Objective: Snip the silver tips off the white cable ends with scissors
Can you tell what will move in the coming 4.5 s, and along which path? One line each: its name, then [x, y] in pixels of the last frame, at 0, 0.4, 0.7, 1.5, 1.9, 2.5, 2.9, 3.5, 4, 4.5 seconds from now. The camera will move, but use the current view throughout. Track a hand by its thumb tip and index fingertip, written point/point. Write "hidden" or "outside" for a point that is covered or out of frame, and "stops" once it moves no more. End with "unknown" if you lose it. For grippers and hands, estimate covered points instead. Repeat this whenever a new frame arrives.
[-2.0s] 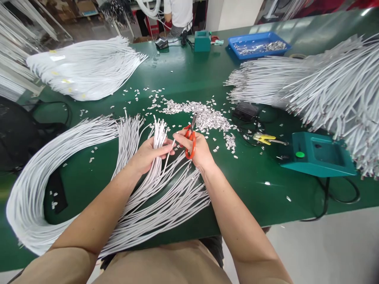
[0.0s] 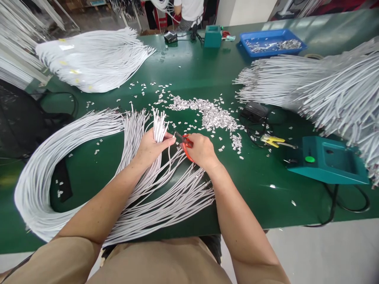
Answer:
red-handled scissors: [185, 144] [192, 139] [193, 139] [192, 139] [180, 144] [179, 145] [191, 139] [190, 139] [189, 139] [183, 141]
right hand: [184, 143]/[186, 147] [177, 136]/[177, 137] [179, 137]/[178, 137] [180, 136]/[179, 136] [177, 145]/[181, 149] [176, 143]/[181, 149] [179, 137]/[177, 139] [180, 136]/[180, 141] [179, 135]/[177, 135] [189, 140]/[188, 145]

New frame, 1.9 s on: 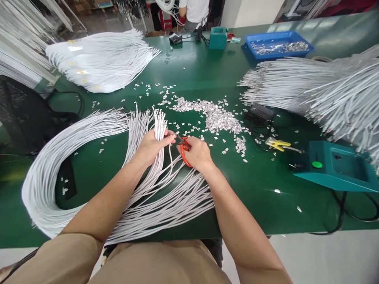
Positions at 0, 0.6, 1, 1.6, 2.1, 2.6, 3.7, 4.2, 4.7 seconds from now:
red-handled scissors: [184, 145] [182, 146] [195, 141] [194, 141] [193, 141] [187, 143] [194, 140] [213, 136] [198, 141]
small bunch of white cables: [159, 139] [161, 141] [162, 141] [166, 144] [161, 140] [161, 140] [163, 141] stops
left hand: [176, 137]/[169, 135] [177, 140]/[172, 137] [177, 138]/[173, 136] [181, 145]/[177, 142] [177, 138]/[168, 137] [176, 139]/[167, 137] [178, 141]/[171, 139] [179, 146]/[177, 138] [179, 146]/[175, 143]
right hand: [181, 146]/[184, 150] [179, 144]/[184, 151] [183, 139]/[181, 140] [184, 138]/[184, 142] [183, 137]/[181, 137] [192, 141]/[191, 147] [180, 135]/[179, 138] [202, 126]/[201, 131] [184, 135]/[183, 138]

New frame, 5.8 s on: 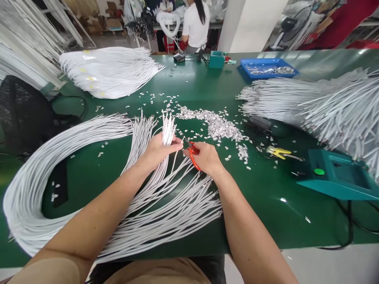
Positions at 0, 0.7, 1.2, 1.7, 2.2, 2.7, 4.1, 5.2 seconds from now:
red-handled scissors: [192, 152] [192, 152] [202, 143] [202, 143] [198, 146] [203, 145] [211, 142] [191, 151]
small bunch of white cables: [167, 144] [171, 142] [173, 142] [175, 143] [171, 144] [171, 146] [173, 145] [167, 143]
left hand: [183, 146]/[178, 141] [183, 144]/[180, 141] [185, 144]/[182, 143] [184, 145]/[184, 143] [188, 148]/[184, 145] [188, 147]/[180, 142] [186, 147]/[183, 144] [184, 145]/[177, 140]
right hand: [185, 150]/[194, 157] [188, 149]/[194, 156] [186, 138]/[188, 140] [187, 140]/[190, 144] [185, 141]/[186, 148] [190, 136]/[188, 144] [201, 132]/[199, 138] [186, 150]/[190, 156]

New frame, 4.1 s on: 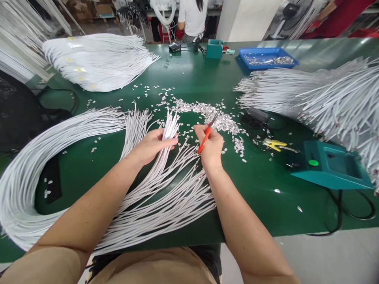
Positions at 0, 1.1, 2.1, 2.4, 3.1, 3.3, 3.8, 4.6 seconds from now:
red-handled scissors: [207, 135] [187, 145] [197, 138] [196, 139] [202, 136] [202, 136] [202, 137] [190, 143]
right hand: [196, 125]/[195, 131] [181, 144]/[186, 150] [182, 134]/[181, 135] [182, 135]/[182, 137] [189, 128]/[186, 132] [186, 129]/[186, 133] [185, 132]/[185, 137] [186, 141]/[192, 148]

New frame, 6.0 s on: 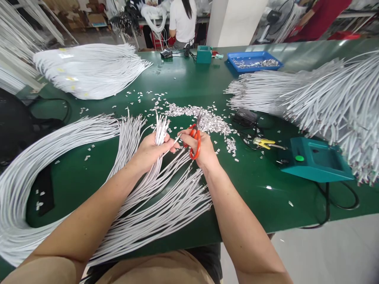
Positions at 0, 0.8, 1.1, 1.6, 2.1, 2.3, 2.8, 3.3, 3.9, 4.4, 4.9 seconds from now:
red-handled scissors: [195, 138] [200, 135] [190, 140] [191, 140] [192, 140] [190, 139] [184, 147] [181, 146] [193, 139] [193, 140] [187, 139]
left hand: [176, 141]/[168, 141] [175, 140]/[173, 140] [174, 144]/[171, 140] [176, 143]/[171, 141] [176, 142]/[168, 140] [176, 142]/[168, 140] [173, 139]/[165, 137] [173, 139]/[165, 136] [176, 142]/[168, 138] [174, 143]/[165, 138] [173, 141]/[170, 133]
right hand: [179, 135]/[178, 135] [192, 128]/[191, 129] [181, 134]/[179, 136] [176, 136]/[176, 137] [175, 136]/[174, 138] [173, 136]/[174, 140] [174, 145]/[184, 152] [174, 145]/[184, 152] [179, 135]/[177, 136] [177, 134]/[177, 140] [182, 137]/[184, 142]

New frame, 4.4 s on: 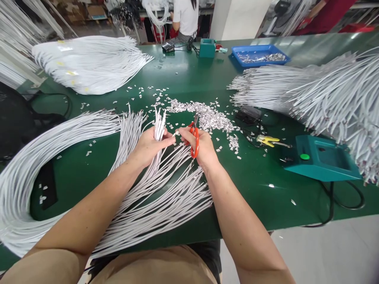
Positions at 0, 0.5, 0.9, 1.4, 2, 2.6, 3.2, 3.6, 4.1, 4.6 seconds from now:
red-handled scissors: [195, 136] [189, 136] [183, 139] [183, 140] [183, 140] [198, 133] [195, 137] [192, 137] [182, 143] [181, 142]
left hand: [176, 139]/[167, 135] [175, 137]/[172, 129] [173, 137]/[173, 125] [173, 135]/[173, 124] [172, 135]/[171, 126] [174, 139]/[175, 134] [176, 141]/[173, 136] [175, 140]/[170, 133] stops
right hand: [179, 130]/[179, 136] [184, 133]/[186, 139] [182, 138]/[185, 143] [185, 138]/[186, 143] [186, 138]/[187, 144] [184, 127]/[184, 131] [179, 132]/[178, 133] [174, 133]/[176, 138] [176, 143]/[185, 149] [178, 142]/[183, 147]

